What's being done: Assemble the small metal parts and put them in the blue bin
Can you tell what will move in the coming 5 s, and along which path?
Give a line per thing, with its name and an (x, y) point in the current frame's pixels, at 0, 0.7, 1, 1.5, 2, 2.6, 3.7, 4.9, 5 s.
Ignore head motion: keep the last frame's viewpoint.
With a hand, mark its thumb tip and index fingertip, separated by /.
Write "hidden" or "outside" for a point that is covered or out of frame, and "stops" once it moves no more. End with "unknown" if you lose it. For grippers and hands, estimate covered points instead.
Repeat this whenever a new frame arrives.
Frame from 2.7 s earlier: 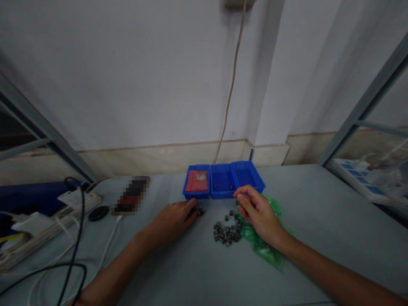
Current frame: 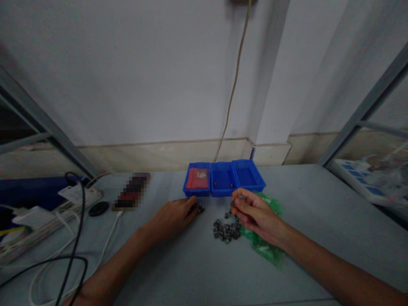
right hand: (233, 199)/(234, 202) (230, 204)/(230, 200) (229, 206)/(229, 204) (238, 197)/(232, 191) (233, 203)/(228, 193) (226, 218)/(228, 221) (240, 188)/(236, 196) (236, 192)/(233, 193) (232, 198)/(232, 196)

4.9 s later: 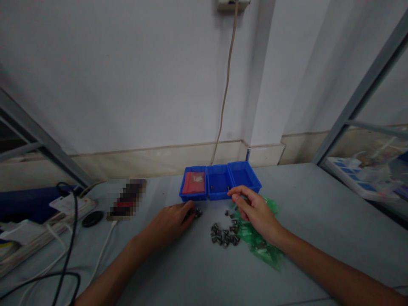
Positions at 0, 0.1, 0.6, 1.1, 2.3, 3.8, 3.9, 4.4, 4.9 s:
small metal part: (232, 197) (228, 200) (225, 204) (232, 198) hidden hidden hidden hidden hidden
right hand: (232, 194)/(228, 195) (228, 201)/(228, 199) (227, 206)/(224, 203) (231, 194)/(227, 195) (233, 194)/(229, 185) (220, 236)/(223, 234) (220, 232)/(222, 232) (221, 232)/(224, 228) (225, 212)/(227, 216)

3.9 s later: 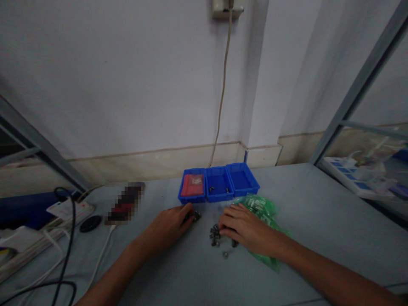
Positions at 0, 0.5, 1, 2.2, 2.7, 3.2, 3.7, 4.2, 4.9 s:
left hand: (194, 216)/(193, 217) (194, 217)/(193, 217) (194, 217)/(192, 217) (199, 222)/(195, 207) (199, 219)/(195, 216) (198, 220)/(199, 212) (198, 222)/(199, 223) (200, 221)/(200, 220) (201, 224)/(202, 223)
right hand: (220, 234)/(222, 234) (220, 234)/(223, 230) (224, 214)/(226, 218) (227, 204)/(225, 204) (231, 197)/(227, 203) stops

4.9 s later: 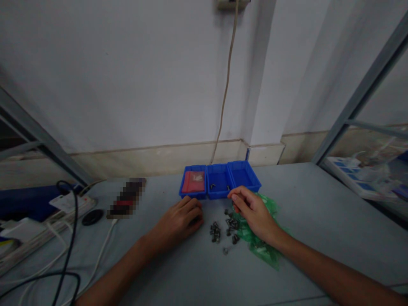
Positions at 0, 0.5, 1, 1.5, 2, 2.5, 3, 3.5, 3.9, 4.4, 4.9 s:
left hand: (201, 220)/(202, 220) (201, 219)/(202, 214) (201, 218)/(202, 216) (200, 217)/(204, 213) (201, 213)/(202, 213) (201, 212)/(200, 211) (201, 213)/(200, 211) (200, 212)/(198, 212) stops
right hand: (233, 195)/(229, 199) (232, 195)/(228, 198) (232, 194)/(229, 197) (233, 192)/(230, 197) (236, 192)/(233, 194) (236, 193)/(233, 190) (236, 191)/(232, 193) (236, 192)/(232, 194) (232, 198)/(230, 193) (234, 193)/(230, 195) (232, 195)/(231, 192)

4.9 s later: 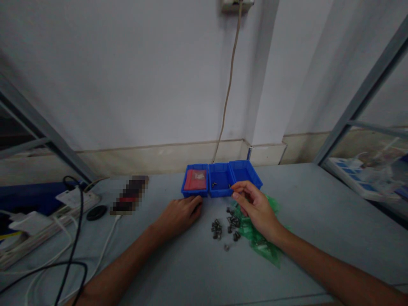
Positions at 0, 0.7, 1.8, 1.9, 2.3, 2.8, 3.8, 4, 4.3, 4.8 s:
right hand: (234, 192)/(232, 189) (234, 192)/(228, 193) (234, 193)/(227, 190) (235, 191)/(228, 190) (237, 192)/(230, 190) (232, 198)/(228, 192) (237, 189)/(231, 190) (236, 189)/(230, 191) (233, 193)/(230, 190) (231, 199)/(229, 197)

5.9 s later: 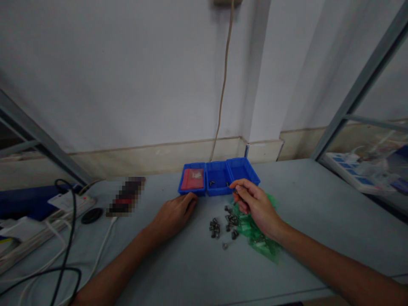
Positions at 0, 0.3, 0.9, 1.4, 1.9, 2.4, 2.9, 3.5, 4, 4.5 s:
left hand: (195, 203)/(196, 202) (195, 203)/(196, 202) (198, 208)/(194, 208) (197, 210)/(194, 206) (194, 210)/(194, 204) (192, 208)/(189, 208) (193, 212)/(191, 209) (188, 217)/(191, 209) (188, 210)/(190, 208) (190, 204)/(191, 204)
right hand: (235, 185)/(231, 188) (233, 191)/(230, 187) (229, 196)/(229, 190) (236, 186)/(231, 189) stops

